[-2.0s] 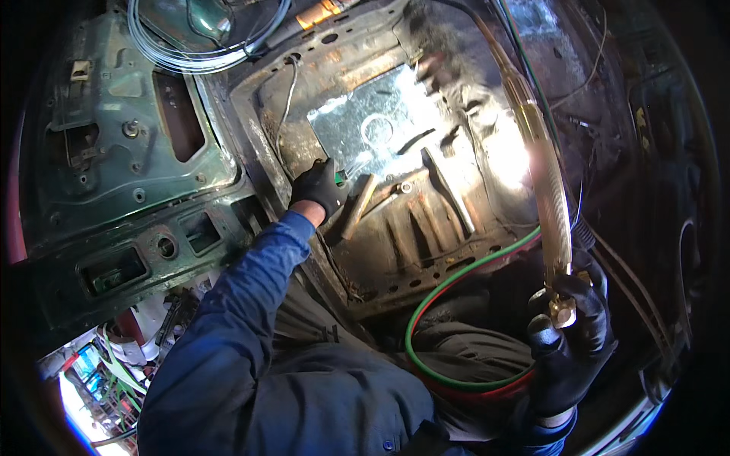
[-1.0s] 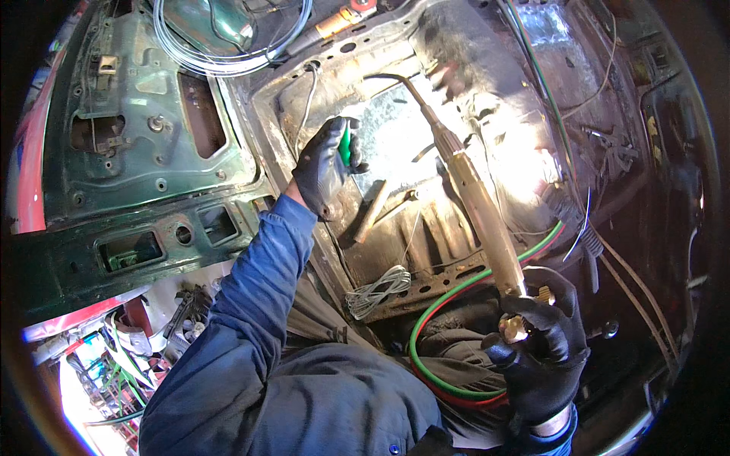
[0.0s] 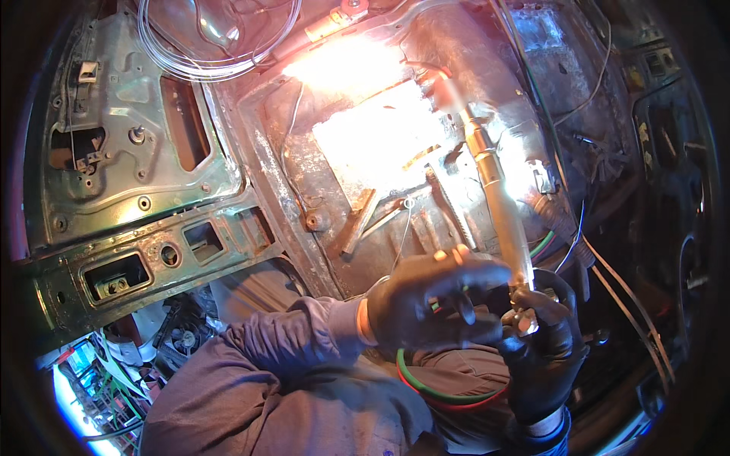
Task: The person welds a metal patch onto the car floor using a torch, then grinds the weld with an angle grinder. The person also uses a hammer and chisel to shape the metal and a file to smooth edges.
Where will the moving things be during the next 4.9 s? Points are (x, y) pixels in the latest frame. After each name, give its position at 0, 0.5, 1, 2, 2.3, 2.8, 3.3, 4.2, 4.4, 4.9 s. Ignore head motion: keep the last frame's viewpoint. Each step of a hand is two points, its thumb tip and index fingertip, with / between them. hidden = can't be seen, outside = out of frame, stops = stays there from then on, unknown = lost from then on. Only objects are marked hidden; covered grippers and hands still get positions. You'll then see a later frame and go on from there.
brass gas welding torch with hoses: (497, 194) (530, 201) (539, 208) (526, 207) (523, 185) (497, 151) (490, 147) (487, 152) (487, 154) (479, 153)
left hand: (487, 327)/(506, 275) (523, 360)/(563, 287) (532, 349)/(557, 296) (514, 345)/(542, 291) (493, 325)/(528, 265) (472, 264)/(488, 201) (473, 246)/(487, 192) (472, 252)/(489, 198) (469, 262)/(487, 205) (470, 256)/(486, 202)
right hand: (500, 338)/(524, 299) (538, 314)/(575, 259) (540, 323)/(574, 292) (539, 323)/(562, 298) (541, 312)/(565, 288) (519, 269)/(544, 233) (522, 257)/(537, 232) (524, 258)/(532, 232) (521, 259)/(528, 230) (514, 254)/(513, 222)

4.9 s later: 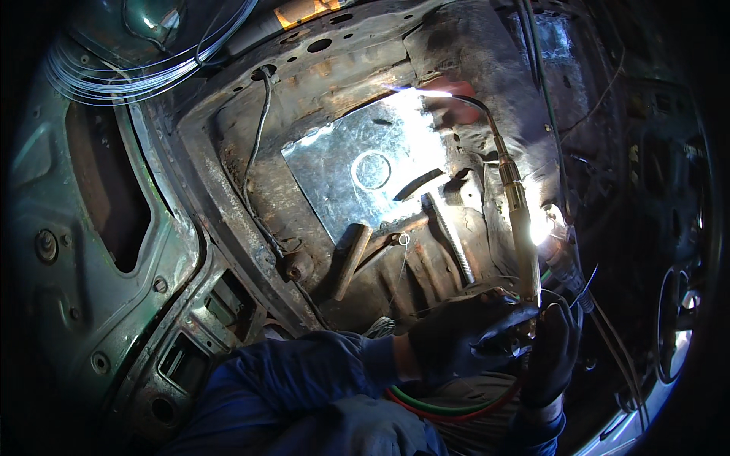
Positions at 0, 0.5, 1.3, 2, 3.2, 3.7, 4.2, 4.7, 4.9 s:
brass gas welding torch with hoses: (520, 223) (515, 221) (502, 225) (437, 189) (427, 193) stops
metal-handled body hammer: (447, 229) (447, 229) (447, 229) (454, 229) (447, 222) (445, 218) stops
left hand: (509, 353)/(535, 304) (507, 344)/(532, 298) (474, 258)/(496, 240) (451, 184)/(441, 188) (432, 185)/(427, 187) (432, 191)/(429, 181) (429, 191)/(440, 179) (425, 195)/(431, 182) (436, 190)/(431, 187)
right hand: (538, 329)/(547, 308) (533, 325)/(543, 303) (519, 308)/(533, 285) (451, 243)/(469, 233) (444, 244)/(455, 224) (446, 240)/(458, 219) (444, 237)/(455, 218) (444, 240)/(459, 218) (442, 241)/(451, 219)

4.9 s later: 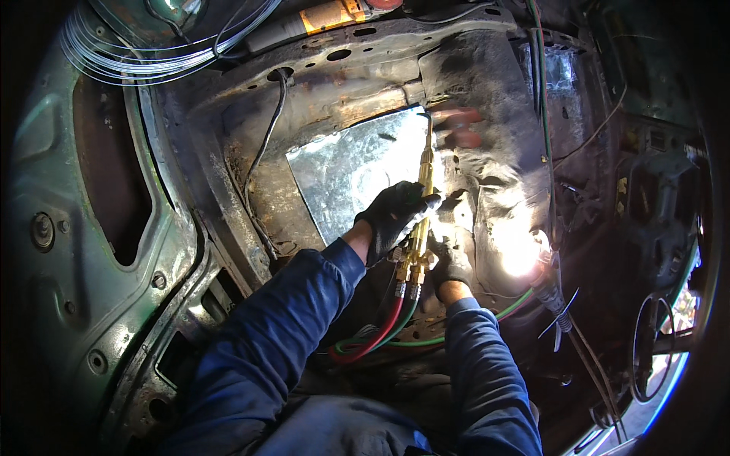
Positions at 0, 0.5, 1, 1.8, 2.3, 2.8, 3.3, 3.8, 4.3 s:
metal-handled body hammer: (437, 230) (441, 232) (438, 230) (442, 232) (440, 232) (439, 232) (439, 231) (443, 228) (469, 189)
left hand: (435, 209)/(429, 205) (429, 219)/(435, 195) (432, 209)/(426, 211) (426, 217)/(435, 198) (442, 212)/(429, 205) (437, 217)/(424, 209) (419, 217)/(438, 197) (437, 212)/(424, 205) (438, 204)/(423, 205)
right hand: (432, 255)/(442, 235) (435, 257)/(449, 235) (432, 263)/(449, 235) (434, 255)/(447, 235) (433, 256)/(447, 238) (433, 259)/(447, 237) (433, 255)/(446, 236) (434, 258)/(447, 244) (462, 224)/(469, 209)

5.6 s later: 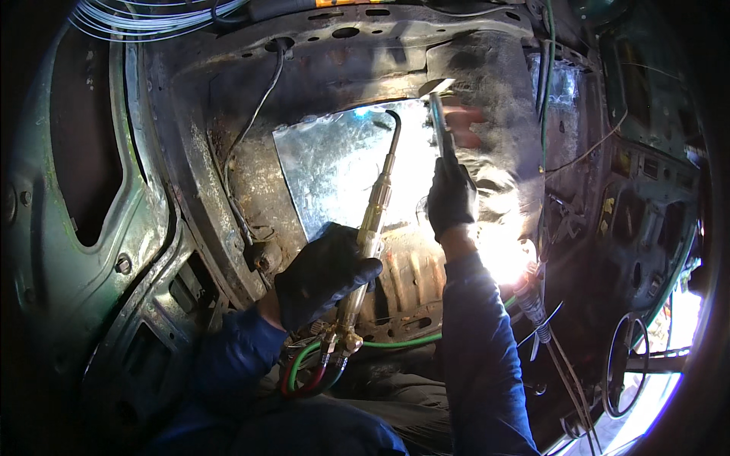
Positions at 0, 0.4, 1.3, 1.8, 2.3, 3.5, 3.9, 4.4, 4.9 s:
brass gas welding torch with hoses: (370, 234) (374, 232) (378, 229) (403, 207) (396, 207) (399, 200) (394, 203) (424, 228) (501, 263)
metal-handled body hammer: (441, 131) (454, 119) (440, 172) (437, 216) (437, 214) (437, 215) (432, 214) (446, 204) (434, 158)
left hand: (378, 271)/(372, 258) (379, 268)/(374, 249) (378, 258)/(391, 242) (413, 207)/(402, 214) (396, 219)/(416, 206) (409, 201)/(389, 206) (404, 202)/(381, 210) (433, 264)/(416, 246) (469, 340)/(468, 275)
right hand: (439, 168)/(446, 135) (449, 161)/(455, 131) (446, 211)/(450, 182) (445, 253)/(446, 246) (446, 253)/(450, 255) (446, 252)/(447, 252) (442, 251)/(442, 242) (436, 242)/(440, 234) (426, 184)/(427, 175)

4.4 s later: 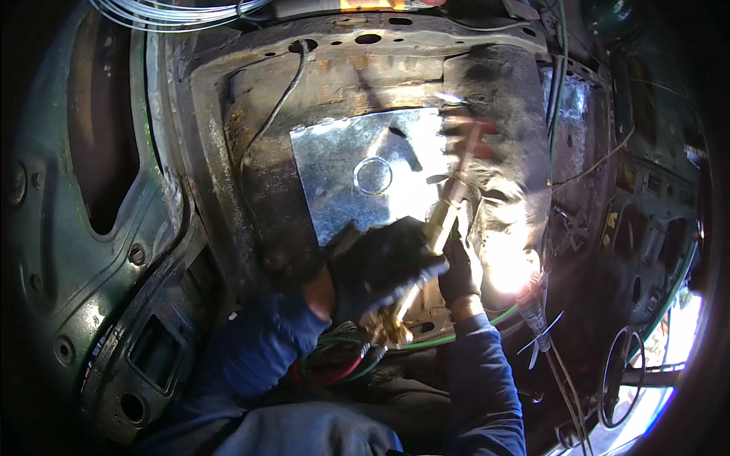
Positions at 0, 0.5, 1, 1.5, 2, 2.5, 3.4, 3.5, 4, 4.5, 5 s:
brass gas welding torch with hoses: (437, 234) (511, 270) (507, 265) (512, 259) (508, 267) (467, 243) (406, 195) (407, 195) (431, 200) (476, 218) (415, 218)
metal-handled body hammer: (455, 211) (445, 165) (447, 135) (431, 150) (421, 196) (426, 224) (428, 226) (429, 228) (417, 187) (429, 140) (441, 216)
left hand: (446, 269)/(428, 251) (477, 344)/(479, 280) (478, 343)/(480, 277) (477, 340)/(480, 282) (469, 338)/(470, 292) (447, 301)/(441, 268) (399, 212)/(421, 189) (402, 213)/(422, 190) (442, 241)/(449, 217) (468, 289)/(473, 248) (429, 227)/(412, 234)
right hand: (443, 248)/(447, 240) (436, 190)/(438, 181) (438, 174)/(447, 148) (431, 186)/(437, 158) (427, 235)/(431, 202) (418, 257)/(423, 232) (418, 247)/(418, 222) (418, 248)/(417, 222) (422, 242)/(419, 221) (420, 181)/(427, 155) (448, 251)/(446, 214)

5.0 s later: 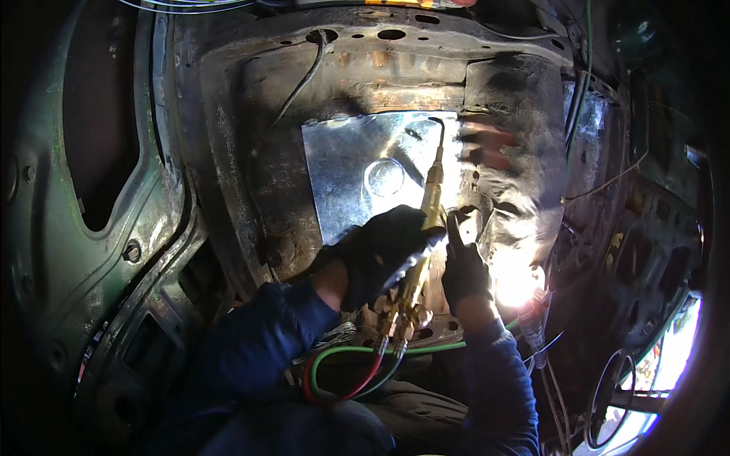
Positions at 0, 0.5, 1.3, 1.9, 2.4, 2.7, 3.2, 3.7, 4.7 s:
brass gas welding torch with hoses: (427, 228) (407, 219) (403, 220) (390, 221) (397, 221) (406, 218) (405, 220) (394, 229) (428, 282)
metal-handled body hammer: (448, 223) (445, 226) (439, 223) (439, 226) (440, 227) (439, 227) (439, 228) (439, 222) (454, 306)
left hand: (440, 238)/(421, 244) (423, 213)/(407, 229) (414, 213)/(409, 221) (398, 207)/(404, 219) (402, 219)/(401, 214) (416, 216)/(406, 216) (408, 214)/(412, 214) (398, 227)/(403, 221) (433, 290)/(433, 268)
right hand: (452, 260)/(453, 221) (462, 263)/(457, 232) (449, 268)/(446, 264) (447, 268)/(445, 252) (448, 268)/(445, 262) (451, 270)/(446, 267) (450, 270)/(447, 263) (450, 264)/(448, 252) (430, 310)/(411, 287)

